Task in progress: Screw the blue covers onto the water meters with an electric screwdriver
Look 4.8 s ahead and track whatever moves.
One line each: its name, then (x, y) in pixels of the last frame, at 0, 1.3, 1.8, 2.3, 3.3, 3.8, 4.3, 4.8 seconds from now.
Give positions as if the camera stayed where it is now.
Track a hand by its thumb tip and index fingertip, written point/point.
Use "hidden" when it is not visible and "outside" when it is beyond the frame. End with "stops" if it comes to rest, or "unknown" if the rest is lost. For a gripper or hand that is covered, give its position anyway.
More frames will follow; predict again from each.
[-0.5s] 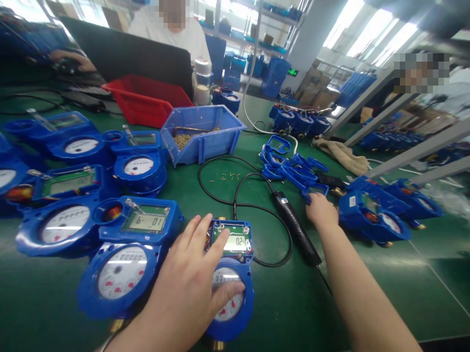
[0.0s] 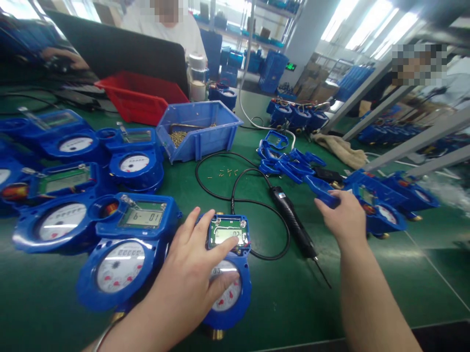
blue meter cover with clear window: (323, 192) (257, 340) outside (241, 292) (221, 235) (216, 233) (223, 233) (228, 240)
left hand: (224, 262)/(236, 240) (263, 344)/(244, 262) outside/(251, 315) (205, 300)/(187, 252) (219, 258)/(198, 220) (215, 235)/(204, 217) (217, 236)/(208, 218) (224, 249)/(197, 209)
right hand: (316, 199)/(325, 195) outside outside/(276, 317) unknown

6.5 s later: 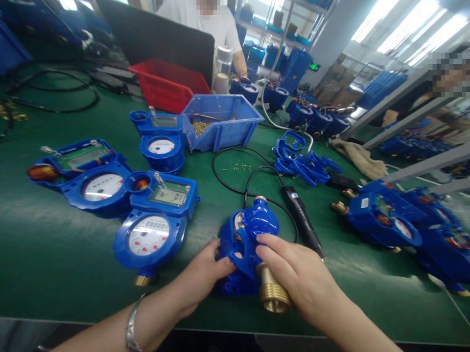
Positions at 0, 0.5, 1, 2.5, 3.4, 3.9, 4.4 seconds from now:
blue water meter with brass fittings: (251, 248) (243, 243) (237, 237) stops
left hand: (244, 252)/(242, 240) (236, 239)/(240, 237) (227, 237)/(234, 235) (228, 234)/(232, 236) (228, 236)/(234, 236) (228, 236)/(232, 236) (229, 237)/(233, 239)
right hand: (272, 264)/(254, 253) (253, 227)/(234, 218) (219, 167)/(221, 165) (239, 165)/(241, 165) (272, 205)/(271, 196) (243, 169)/(245, 170) (276, 207)/(272, 212)

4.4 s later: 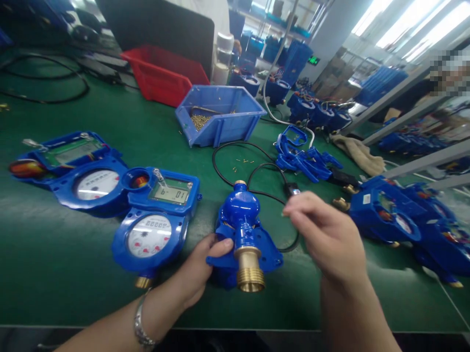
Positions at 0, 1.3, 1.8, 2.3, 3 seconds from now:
blue water meter with brass fittings: (243, 236) (246, 242) (248, 249) stops
black corded electric screwdriver: (293, 194) (302, 215) (417, 239) (384, 215) (344, 186)
left hand: (234, 236)/(238, 238) (239, 242)/(242, 239) (241, 247)/(242, 240) (242, 246)/(241, 236) (248, 245)/(239, 237)
right hand: (285, 205)/(281, 210) (294, 206)/(303, 196) outside unknown

